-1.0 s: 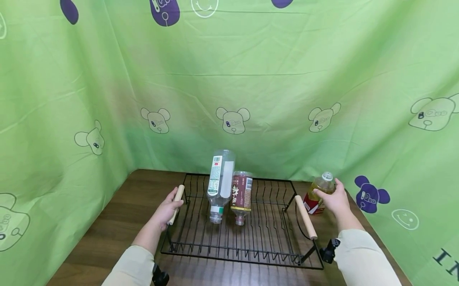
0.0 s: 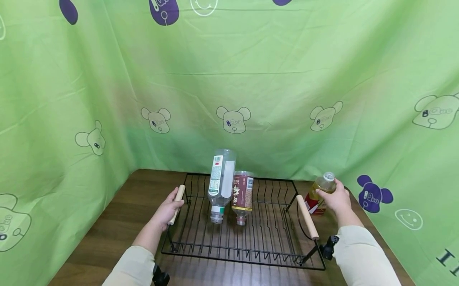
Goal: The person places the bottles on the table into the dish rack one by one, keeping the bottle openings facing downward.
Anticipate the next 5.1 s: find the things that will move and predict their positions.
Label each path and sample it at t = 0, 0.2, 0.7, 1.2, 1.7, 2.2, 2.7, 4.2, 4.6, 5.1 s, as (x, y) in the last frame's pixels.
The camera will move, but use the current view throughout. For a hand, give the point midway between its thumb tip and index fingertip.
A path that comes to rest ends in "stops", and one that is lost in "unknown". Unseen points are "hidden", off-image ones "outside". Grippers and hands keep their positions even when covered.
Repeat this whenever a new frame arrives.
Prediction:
plastic bottle with red and yellow label: (318, 195) (318, 194) (319, 195) (321, 191) (319, 177) (300, 173) (282, 183) (249, 210) (246, 211) (244, 208)
left hand: (193, 193) (193, 193) (192, 194) (192, 194) (193, 194) (192, 194) (192, 194) (242, 195) (249, 201) (247, 201)
right hand: (340, 184) (339, 185) (340, 186) (342, 180) (342, 165) (320, 159) (298, 169) (253, 203) (250, 207) (253, 202)

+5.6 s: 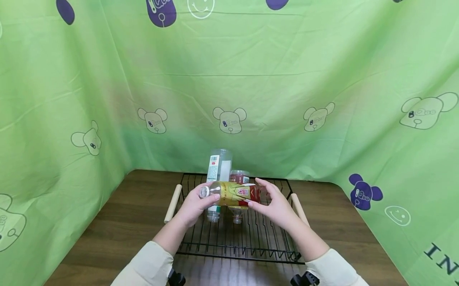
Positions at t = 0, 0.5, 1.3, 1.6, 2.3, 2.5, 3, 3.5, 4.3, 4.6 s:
plastic bottle with red and yellow label: (235, 194) (232, 187) (241, 190) (242, 188) (246, 187) (248, 186) (265, 180) (269, 184) (264, 191) (263, 194)
left hand: (229, 189) (226, 187) (238, 202) (240, 203) (242, 203) (241, 200) (206, 183) (188, 191) unknown
right hand: (265, 190) (266, 190) (269, 180) (270, 178) (273, 176) (276, 173) (292, 166) (291, 168) (282, 173) (279, 175)

